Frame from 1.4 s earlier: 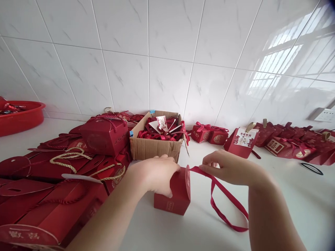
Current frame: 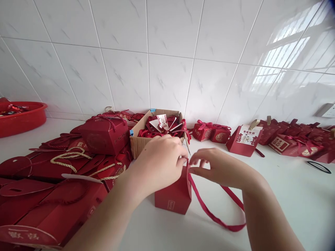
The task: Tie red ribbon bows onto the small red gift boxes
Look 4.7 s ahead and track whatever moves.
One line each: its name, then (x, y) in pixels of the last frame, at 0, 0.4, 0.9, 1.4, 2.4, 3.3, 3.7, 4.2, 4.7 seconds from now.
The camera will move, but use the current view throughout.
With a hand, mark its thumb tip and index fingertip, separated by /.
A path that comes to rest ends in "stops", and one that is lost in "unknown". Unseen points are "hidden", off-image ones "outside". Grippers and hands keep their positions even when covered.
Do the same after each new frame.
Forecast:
small red gift box: (174, 195) (175, 194) (174, 191) (178, 193) (181, 198) (173, 205) stops
red satin ribbon: (209, 209) (199, 185) (218, 163) (226, 194) (205, 199) (179, 172) (161, 165) (169, 171) (180, 179)
left hand: (182, 157)/(185, 167) (197, 148)/(203, 154) (172, 174)/(160, 175) (170, 172)/(160, 181) (173, 177)/(161, 190) (155, 110)/(165, 122) (127, 99)/(138, 119) (135, 104)/(141, 123) (152, 109)/(156, 122)
right hand: (191, 169)/(189, 170) (200, 168)/(197, 167) (273, 135)/(261, 138) (252, 130)/(233, 143) (180, 164)/(177, 174) (217, 165)/(203, 157) (201, 192)/(198, 177) (209, 172)/(215, 179) unknown

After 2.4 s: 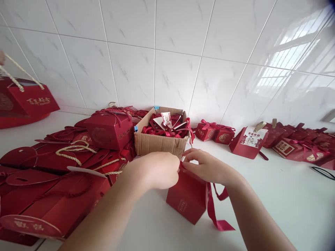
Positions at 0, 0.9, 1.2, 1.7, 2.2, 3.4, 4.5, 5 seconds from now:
small red gift box: (187, 196) (182, 201) stops
red satin ribbon: (211, 199) (192, 170) (169, 162) (177, 168) (192, 177) (188, 175) (202, 177) (209, 177)
left hand: (178, 174)/(166, 187) (168, 104)/(178, 117) (142, 90)/(155, 111) (149, 96)/(156, 116) (163, 103)/(168, 116) (176, 113)/(184, 103) (192, 121)/(195, 107) (204, 125)/(202, 113)
right hand: (185, 162)/(182, 172) (222, 165)/(208, 156) (207, 191)/(203, 176) (215, 172)/(220, 179) unknown

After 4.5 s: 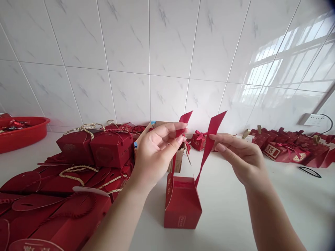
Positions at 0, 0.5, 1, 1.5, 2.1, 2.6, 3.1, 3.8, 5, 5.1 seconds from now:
red satin ribbon: (197, 181) (201, 180) (205, 178) (204, 180) (202, 182) (202, 181) (202, 181) (207, 180) (202, 163) (203, 164)
left hand: (185, 137)/(186, 127) (193, 140)/(191, 132) (207, 153)/(209, 148) (206, 158)/(211, 150) (199, 152)/(202, 148) (200, 149)/(200, 142) (206, 152)/(205, 144) (212, 156)/(212, 150) (203, 146)/(205, 138) (202, 145)/(203, 136)
right hand: (218, 147)/(212, 137) (218, 151)/(212, 143) (211, 158)/(204, 154) (211, 158)/(207, 162) (209, 156)/(205, 164) (207, 155)/(198, 160) (203, 156)/(195, 158) (209, 159)/(211, 169) (207, 156)/(203, 150) (207, 156)/(204, 149)

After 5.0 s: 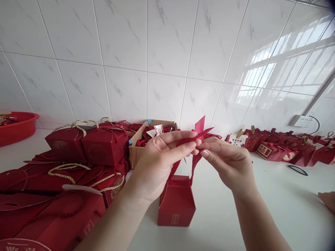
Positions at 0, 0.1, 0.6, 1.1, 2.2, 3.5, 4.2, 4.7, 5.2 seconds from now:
red satin ribbon: (196, 160) (196, 161) (199, 162) (201, 164) (188, 182) (188, 177) (191, 176) (188, 179) (193, 177)
left hand: (197, 143)/(199, 135) (195, 143)/(197, 133) (184, 148)/(196, 150) (199, 167)/(205, 190) (167, 154)/(152, 163) (186, 154)/(190, 156) (154, 119)/(168, 122) (155, 117)/(159, 135) (182, 146)/(187, 142)
right hand: (201, 154)/(197, 148) (201, 154)/(198, 147) (203, 153)/(199, 150) (200, 160)/(203, 151) (190, 162)/(183, 166) (205, 145)/(203, 143) (220, 132)/(218, 139) (220, 136)/(223, 146) (224, 133)/(229, 155)

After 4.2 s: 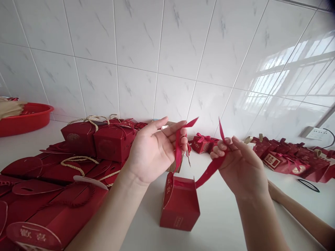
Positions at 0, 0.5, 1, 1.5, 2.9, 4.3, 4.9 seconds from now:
red satin ribbon: (202, 179) (199, 182) (204, 180) (204, 182) (227, 182) (190, 211) (191, 213)
left hand: (168, 119)/(182, 123) (169, 117)/(174, 135) (196, 148)/(202, 145) (205, 146)/(189, 158) (218, 174)/(192, 173) (213, 177)/(190, 176) (220, 178)/(191, 179)
right hand: (233, 138)/(230, 144) (233, 141)/(235, 152) (237, 138)/(241, 162) (229, 139)/(233, 164) (222, 177)/(234, 163) (221, 181)/(240, 165) (222, 179)/(251, 164)

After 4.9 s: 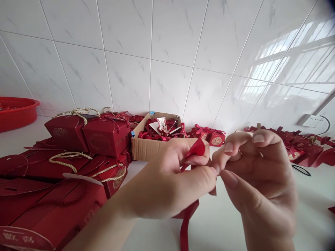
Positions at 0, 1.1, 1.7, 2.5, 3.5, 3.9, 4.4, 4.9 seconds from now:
red satin ribbon: (187, 213) (196, 167) (196, 167) (197, 165) (201, 173) (202, 174) (199, 208) (193, 209)
left hand: (221, 171)/(188, 173) (227, 191)/(199, 185) (217, 186)/(188, 178) (209, 185)/(187, 176) (216, 186)/(204, 194) (220, 186)/(212, 196) (224, 164)/(226, 200) (220, 161)/(231, 192)
right hand: (223, 171)/(258, 153) (229, 177)/(268, 166) (221, 174)/(262, 169) (219, 177)/(261, 170) (229, 175)/(256, 164) (233, 176)/(256, 161) (240, 167)/(244, 155) (238, 168)/(241, 154)

